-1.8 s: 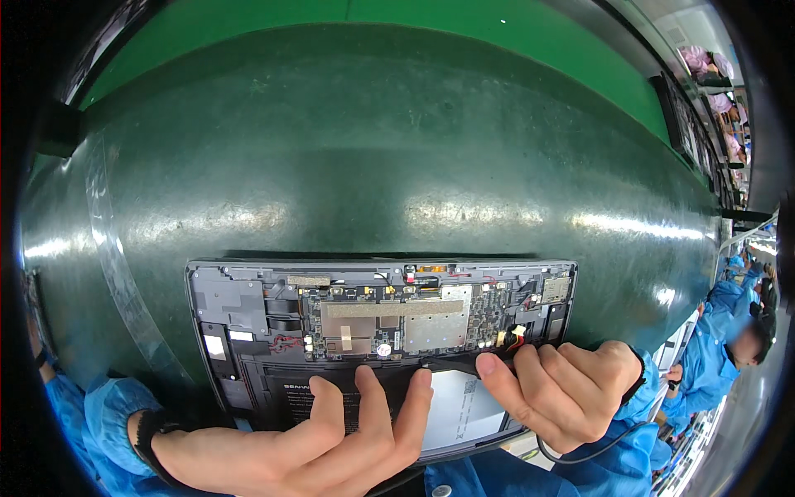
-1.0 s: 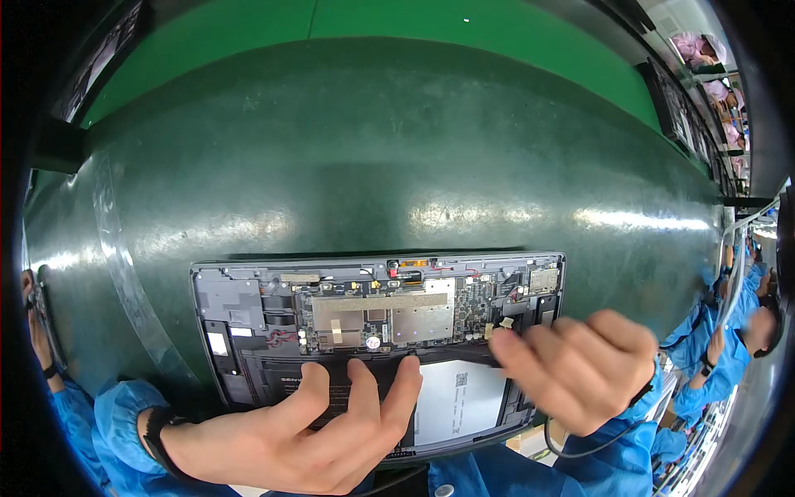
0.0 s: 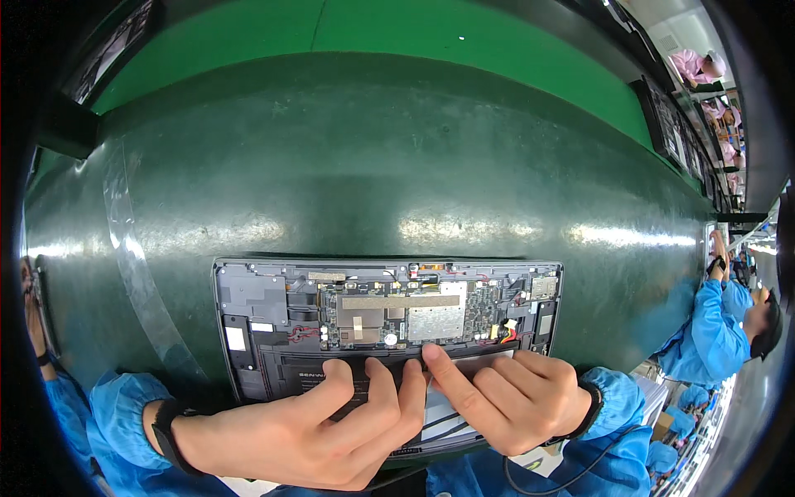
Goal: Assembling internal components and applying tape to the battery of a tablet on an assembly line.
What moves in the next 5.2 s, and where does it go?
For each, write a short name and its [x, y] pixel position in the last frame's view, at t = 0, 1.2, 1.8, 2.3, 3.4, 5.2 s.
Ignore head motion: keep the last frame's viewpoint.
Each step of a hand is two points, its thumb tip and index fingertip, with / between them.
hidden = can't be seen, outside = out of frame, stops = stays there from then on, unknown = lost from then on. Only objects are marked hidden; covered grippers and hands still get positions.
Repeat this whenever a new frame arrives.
black tweezers: [452, 424] [438, 313] [446, 317] [469, 364] outside [196, 306]
left hand: [370, 419]/[387, 379] [345, 406]/[368, 366] [353, 413]/[364, 377] [351, 415]/[373, 376] outside unknown
right hand: [466, 378]/[437, 349] [438, 336]/[440, 302] [446, 337]/[452, 308] [462, 354]/[447, 339] outside [186, 323]/[196, 299]

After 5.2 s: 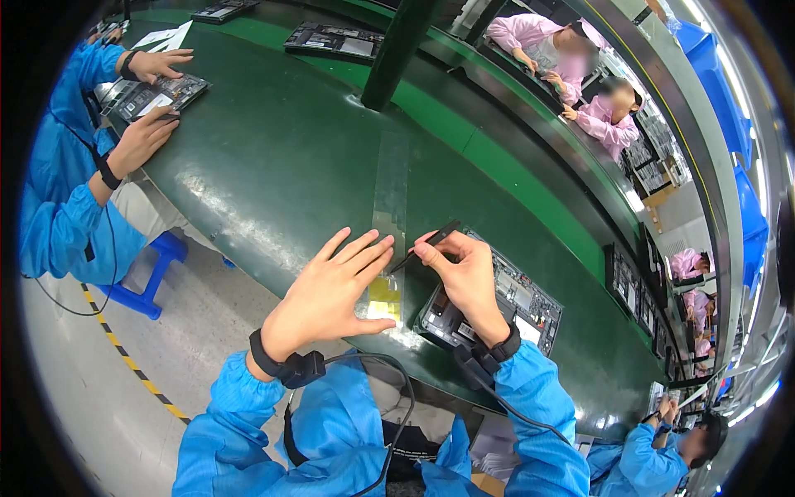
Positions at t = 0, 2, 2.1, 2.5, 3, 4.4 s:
opened tablet with exposed battery and circuit board: [493, 307] [493, 307] [493, 307] [495, 321] [524, 339] [513, 329]
black tweezers: [425, 246] [549, 381] [551, 382] [553, 371] [550, 379] [536, 370]
right hand: [413, 249]/[416, 244] [558, 380]/[546, 378] [555, 379]/[544, 377] [560, 368]/[549, 367] [554, 372]/[544, 371] [541, 363]/[535, 364]

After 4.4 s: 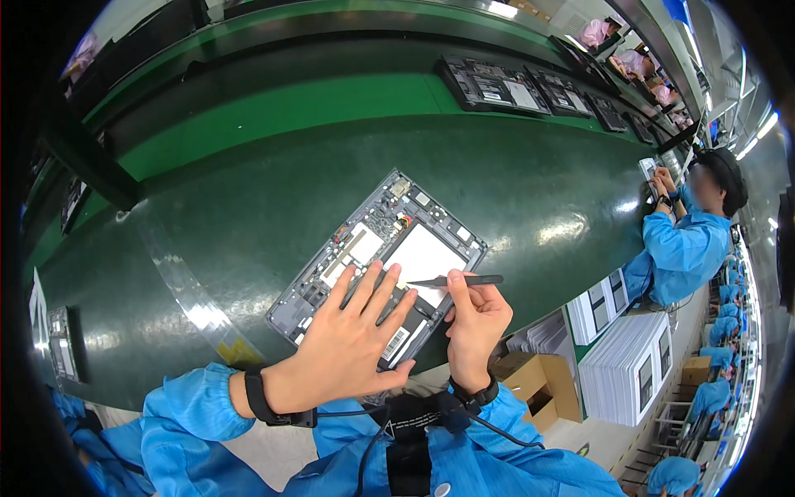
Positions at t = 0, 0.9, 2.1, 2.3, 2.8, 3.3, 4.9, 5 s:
opened tablet with exposed battery and circuit board: [376, 272] [367, 308] stops
black tweezers: [457, 281] [337, 226] [231, 290] [230, 290] [225, 295] [508, 163] [434, 198] [434, 198]
small piece of yellow tape: hidden hidden hidden hidden [241, 340] [486, 195] [405, 253] [405, 253]
left hand: [406, 363]/[410, 295] [360, 445]/[350, 412] [285, 386]/[254, 353] [283, 386]/[254, 353] [283, 387]/[251, 352] [317, 429]/[294, 371] [400, 324]/[414, 272] [400, 325]/[415, 272]
right hand: [454, 272]/[453, 273] [326, 234]/[320, 223] [224, 300]/[227, 289] [223, 303]/[227, 291] [213, 297]/[221, 289] [513, 151]/[501, 158] [426, 193]/[426, 204] [425, 193]/[425, 204]

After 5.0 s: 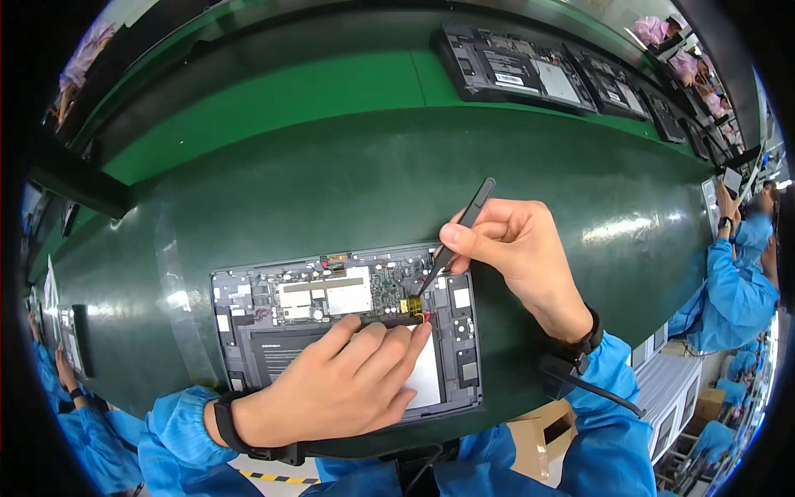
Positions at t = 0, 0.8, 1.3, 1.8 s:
black tweezers: [457, 235] [457, 238] [494, 207] [464, 257]
right hand: [444, 229]/[446, 239] [442, 236]/[444, 241] [481, 210]/[471, 204] [447, 273]/[450, 265]

